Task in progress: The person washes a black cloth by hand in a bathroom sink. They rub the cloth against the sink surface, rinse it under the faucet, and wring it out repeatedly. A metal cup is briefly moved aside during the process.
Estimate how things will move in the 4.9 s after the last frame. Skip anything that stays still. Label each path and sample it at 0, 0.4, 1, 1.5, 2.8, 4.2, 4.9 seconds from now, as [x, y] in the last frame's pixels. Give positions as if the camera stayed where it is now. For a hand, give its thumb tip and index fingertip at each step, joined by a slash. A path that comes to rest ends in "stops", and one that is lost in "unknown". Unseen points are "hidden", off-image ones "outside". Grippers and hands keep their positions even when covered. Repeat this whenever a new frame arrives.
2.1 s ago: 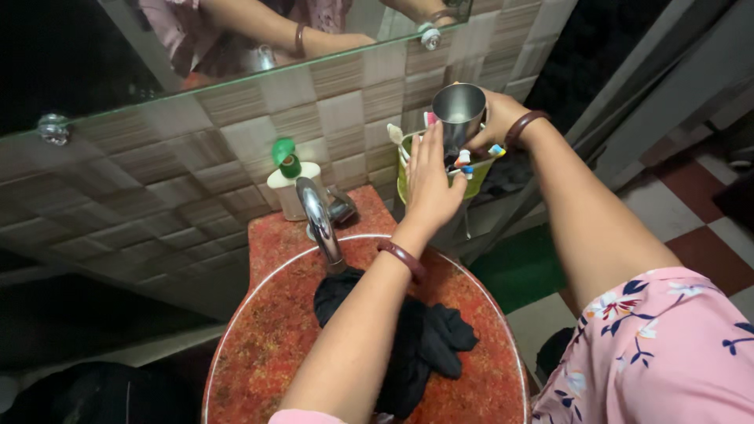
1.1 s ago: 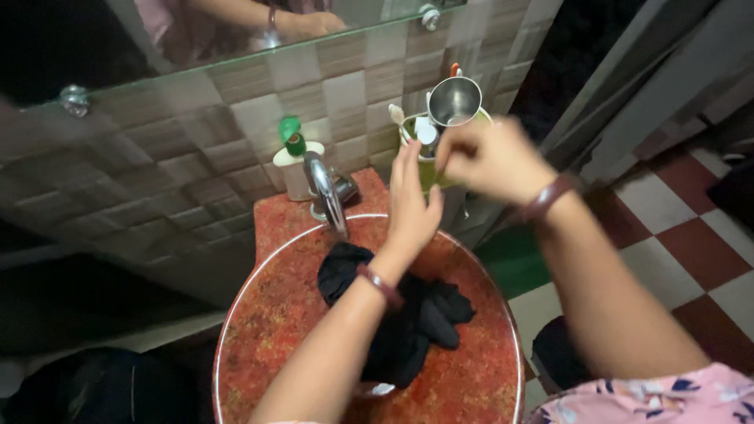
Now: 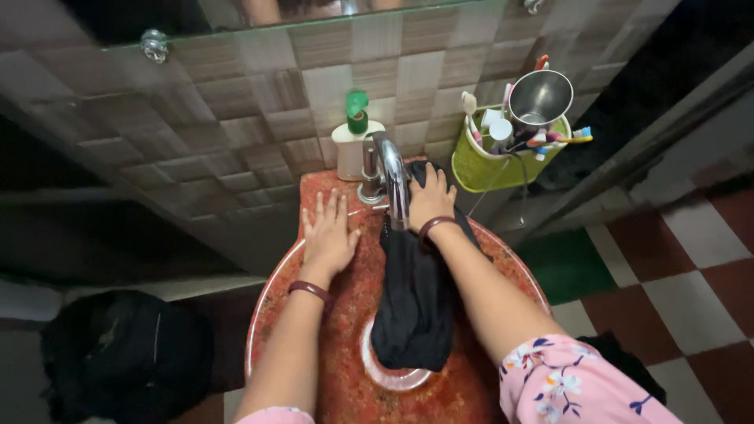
black cloth: [416, 289] [421, 295] [412, 289] [412, 298] [388, 312] [390, 299] [377, 279]
left hand: [357, 230]/[342, 193] [359, 233]/[345, 193] [357, 238]/[343, 194] [358, 239]/[344, 194] [312, 276]/[287, 237] [305, 292]/[286, 257] [305, 291]/[288, 257]
right hand: [397, 206]/[411, 175] [402, 227]/[401, 203] [402, 204]/[405, 182] [388, 243]/[382, 213] [359, 296]/[340, 271] [344, 258]/[330, 225] [323, 243]/[309, 217]

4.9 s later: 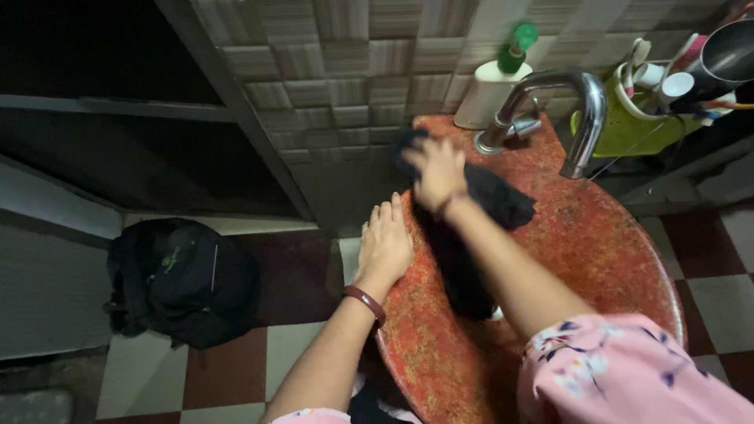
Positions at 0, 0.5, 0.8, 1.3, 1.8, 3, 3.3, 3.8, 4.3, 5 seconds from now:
black cloth: [463, 230] [498, 278] [503, 283] [506, 280] [501, 273] [474, 269] [496, 264] [491, 264] [503, 270] [477, 295]
right hand: [420, 184]/[410, 156] [467, 249]/[474, 221] [494, 245]/[499, 217] [502, 240]/[515, 213] [500, 233]/[512, 207] [443, 240]/[441, 210] [501, 207]/[531, 179] [490, 212]/[513, 184] [517, 224]/[554, 203] [461, 263]/[482, 238]

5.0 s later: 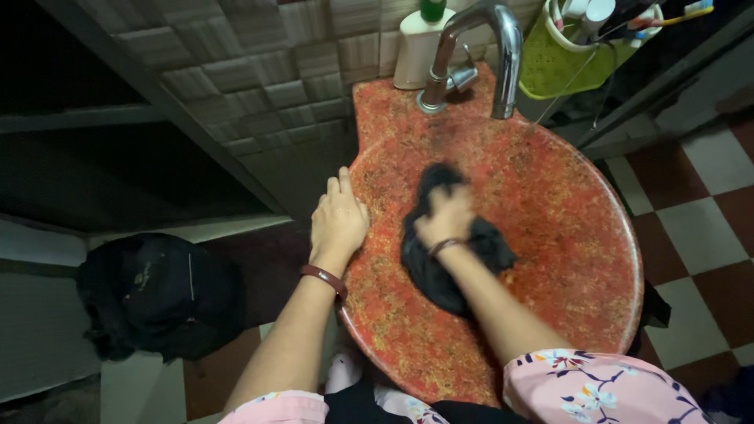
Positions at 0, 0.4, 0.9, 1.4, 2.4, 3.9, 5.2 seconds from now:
black cloth: [448, 250] [451, 251] [421, 237] [435, 218] [462, 252] [465, 257] [458, 259]
left hand: [358, 202]/[340, 168] [358, 202]/[339, 168] [366, 199]/[348, 165] [354, 237]/[311, 215] [359, 241]/[318, 220] [359, 256]/[322, 237] [358, 253]/[322, 236]
right hand: [428, 220]/[444, 192] [434, 219]/[448, 190] [358, 237]/[334, 226] [375, 210]/[367, 181] [405, 262]/[394, 238] [430, 294]/[409, 281] [416, 301]/[390, 284]

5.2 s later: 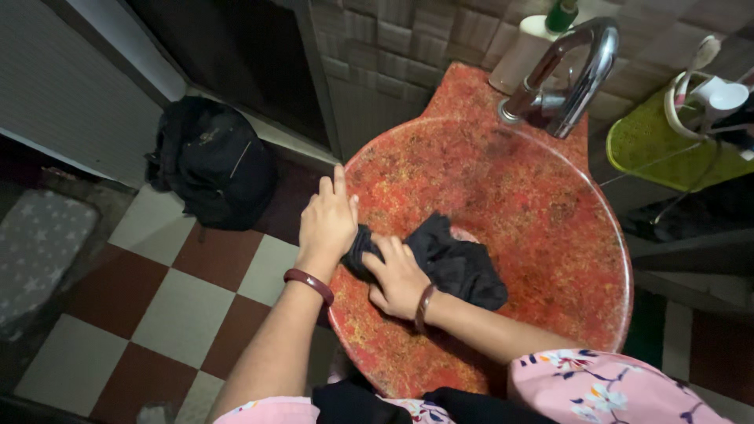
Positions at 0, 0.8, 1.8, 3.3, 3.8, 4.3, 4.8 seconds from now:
black cloth: [438, 261] [441, 228] [428, 226] [425, 234] [430, 231] [423, 233] [479, 236]
right hand: [380, 274]/[367, 244] [441, 172]/[452, 151] [395, 182]/[384, 156] [406, 192]/[396, 169] [421, 180]/[413, 159] [395, 186]/[385, 159] [517, 180]/[534, 164]

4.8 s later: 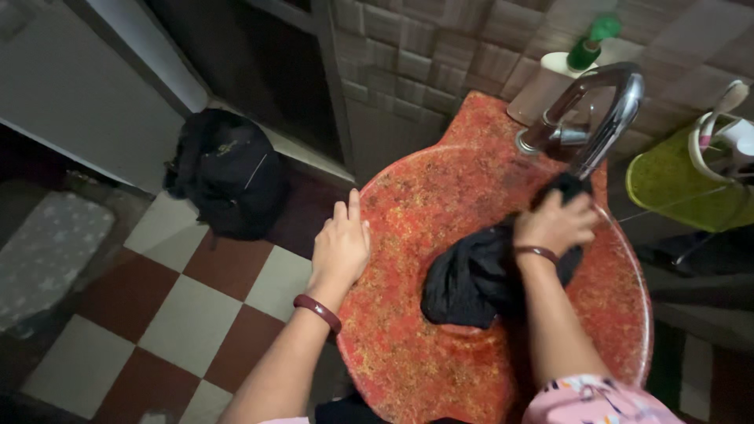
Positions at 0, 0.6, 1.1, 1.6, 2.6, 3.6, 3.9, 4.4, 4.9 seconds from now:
black cloth: [490, 266] [479, 261] [469, 250] [484, 263] [453, 249] [440, 253] [429, 260] [427, 335] [441, 333]
left hand: [366, 225]/[351, 192] [366, 226]/[353, 194] [368, 227]/[354, 193] [367, 224]/[354, 193] [368, 222]/[353, 193] [368, 220]/[352, 194] [292, 220]/[299, 210] [303, 223]/[319, 216] [390, 269]/[388, 256]
right hand: [530, 212]/[547, 197] [518, 200]/[531, 187] [470, 182]/[472, 167] [534, 205]/[545, 200] [436, 189]/[440, 169] [410, 190]/[409, 165] [400, 201]/[390, 176] [399, 413]/[386, 408] [392, 385]/[383, 376]

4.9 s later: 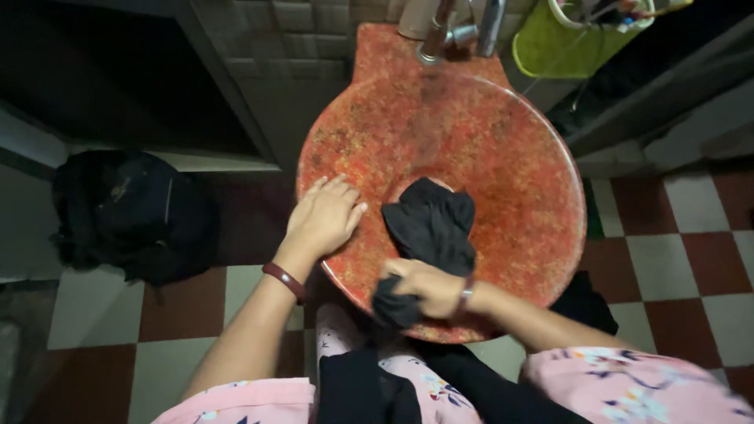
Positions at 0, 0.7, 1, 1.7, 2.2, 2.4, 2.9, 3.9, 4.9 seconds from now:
black cloth: [430, 241] [436, 251] [460, 259] [443, 254] [486, 254] [491, 254] [507, 219] [485, 166] [426, 175]
left hand: [363, 208]/[355, 199] [363, 217]/[351, 210] [360, 218]/[350, 211] [476, 229]/[481, 211] [522, 306]/[535, 259] [532, 323]/[547, 277] [573, 261]/[570, 214] [543, 175]/[536, 133] [454, 174]/[432, 146]
right hand: [408, 304]/[397, 300] [407, 315]/[399, 309] [475, 336]/[461, 330] [594, 215]/[581, 218] [544, 309]/[559, 279] [546, 316]/[566, 284] [582, 243]/[589, 215] [553, 153]/[549, 131] [445, 146]/[442, 134]

